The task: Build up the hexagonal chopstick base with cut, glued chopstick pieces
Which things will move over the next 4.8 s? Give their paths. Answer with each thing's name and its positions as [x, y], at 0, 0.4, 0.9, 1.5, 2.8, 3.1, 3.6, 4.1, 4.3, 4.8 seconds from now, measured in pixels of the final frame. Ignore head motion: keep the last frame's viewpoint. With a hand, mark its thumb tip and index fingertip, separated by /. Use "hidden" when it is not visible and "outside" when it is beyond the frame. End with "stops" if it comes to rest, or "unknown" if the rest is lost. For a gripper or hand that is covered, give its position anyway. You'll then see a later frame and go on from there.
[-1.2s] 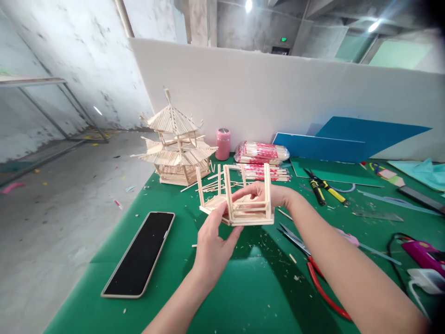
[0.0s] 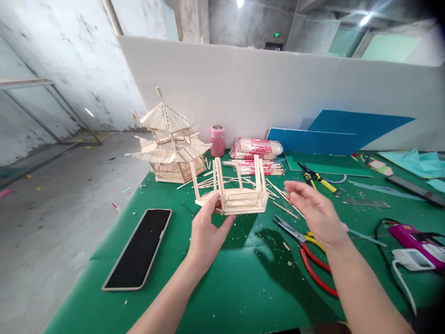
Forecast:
left hand: [232, 213]/[224, 195] [231, 213]/[223, 195] [232, 214]/[223, 196] [231, 216]/[224, 196] [231, 220]/[224, 202] [230, 228]/[225, 211] [234, 222]/[227, 204] [234, 203]/[226, 186] [235, 205]/[226, 188] [237, 213]/[229, 196]
right hand: [291, 195]/[286, 185] [265, 199]/[260, 195] [259, 195]/[257, 198] [258, 196]/[258, 200] [263, 199]/[258, 198] [259, 233]/[257, 216] [260, 222]/[257, 211] [256, 201]/[255, 192] [257, 202]/[256, 193] [264, 204]/[267, 198]

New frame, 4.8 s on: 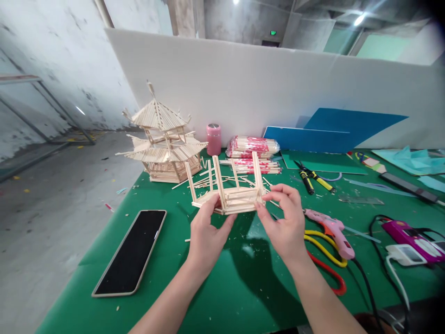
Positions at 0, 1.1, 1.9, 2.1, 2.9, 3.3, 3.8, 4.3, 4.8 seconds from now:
hexagonal chopstick base with posts: [229, 199] [235, 214] [234, 218] stops
left hand: [233, 213]/[224, 196] [233, 246]/[230, 243] [224, 264]/[224, 250] [221, 259]/[223, 248] [241, 300]/[235, 289] [264, 327]/[259, 312] [190, 254]/[191, 252] [200, 247]/[198, 256] [201, 225]/[201, 223]
right hand: [260, 204]/[263, 197] [286, 233]/[284, 223] [273, 257]/[268, 244] [272, 255]/[268, 243] [267, 310]/[262, 297] [268, 331]/[260, 327] [292, 262]/[292, 245] [275, 261]/[272, 246] [266, 253]/[262, 243]

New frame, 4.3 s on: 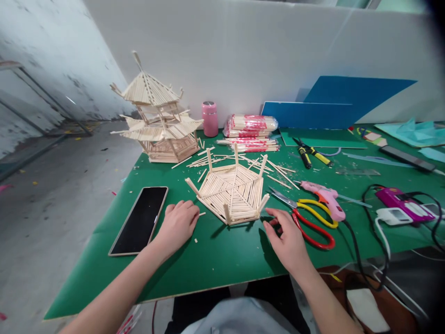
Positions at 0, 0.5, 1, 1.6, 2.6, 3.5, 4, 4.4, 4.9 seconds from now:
pink hot glue gun: [327, 196] [327, 196] [327, 196] [327, 196] hidden [324, 180] stops
left hand: [199, 215]/[198, 223] [199, 197]/[199, 196] [198, 211]/[200, 214] [204, 220]/[203, 224] [211, 220]/[210, 220] [212, 221]/[211, 222] [216, 218]/[213, 222] [206, 220]/[204, 212] [191, 216]/[190, 218]
right hand: [268, 223]/[266, 212] [261, 218]/[257, 211] [262, 203]/[256, 198] [316, 219]/[316, 210] unknown

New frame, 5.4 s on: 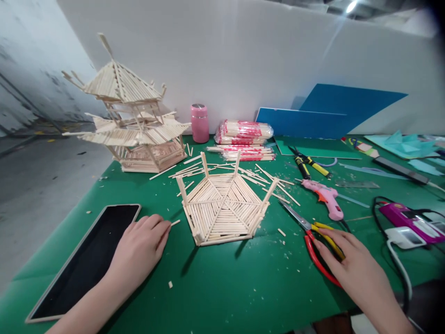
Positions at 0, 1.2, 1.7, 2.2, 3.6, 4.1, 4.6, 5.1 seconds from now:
hexagonal chopstick base with posts: [225, 206] [221, 205] [215, 204] [217, 203] [218, 207] stops
single long wooden chopstick: [277, 185] [277, 185] [277, 185] [275, 182] [220, 283] [229, 267] [241, 246] [246, 246]
left hand: [170, 229]/[169, 230] [198, 237]/[203, 237] stops
right hand: [319, 243]/[319, 232] [270, 218]/[264, 201] [277, 212]/[272, 208] [277, 180]/[278, 179] [248, 273]/[240, 268] [260, 263]/[252, 258] [287, 239]/[282, 229] [278, 260]/[270, 240]

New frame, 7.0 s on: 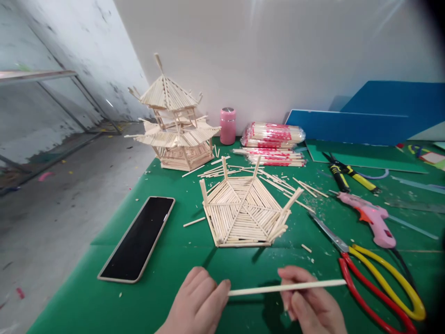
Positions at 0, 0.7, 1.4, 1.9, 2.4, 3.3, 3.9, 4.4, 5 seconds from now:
single long wooden chopstick: [285, 288] [259, 254] [253, 255] [259, 245] [311, 245] [261, 227] [252, 222] [253, 223] [238, 202]
left hand: [220, 296]/[232, 288] [218, 259]/[218, 262] [220, 260]/[219, 257] [222, 249]/[221, 240] [222, 240]/[226, 242] [215, 243]/[223, 234] [217, 241]/[222, 217] [221, 245]/[226, 217] [207, 217]/[210, 215]
right hand: [290, 287]/[281, 276] [305, 251]/[303, 250] [294, 262]/[282, 253] [297, 254]/[288, 245] [346, 256]/[335, 248] [301, 220]/[290, 214] [292, 221]/[283, 217] [291, 224]/[280, 217] [279, 191]/[265, 185]

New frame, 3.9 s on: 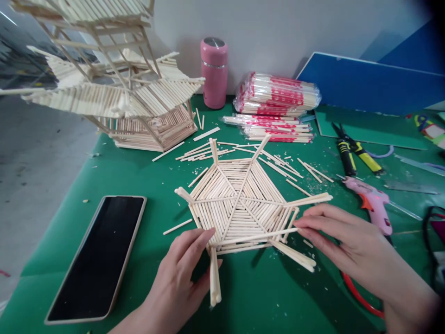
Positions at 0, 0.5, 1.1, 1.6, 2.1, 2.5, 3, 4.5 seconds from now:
single long wooden chopstick: [256, 237] [258, 240] [246, 239] [247, 211] [249, 213] [237, 217] [209, 259] hidden
left hand: [210, 259]/[215, 232] [217, 266]/[222, 236] [194, 264]/[199, 246] [211, 238]/[214, 225] [215, 232]/[218, 226] [195, 248]/[200, 238] [173, 274]/[177, 262] unknown
right hand: [308, 236]/[297, 230] [309, 241]/[295, 233] [320, 227]/[297, 216] [348, 252]/[339, 236] [278, 298]/[268, 283] [252, 291]/[241, 257] [249, 292]/[238, 253] [264, 311]/[256, 280]

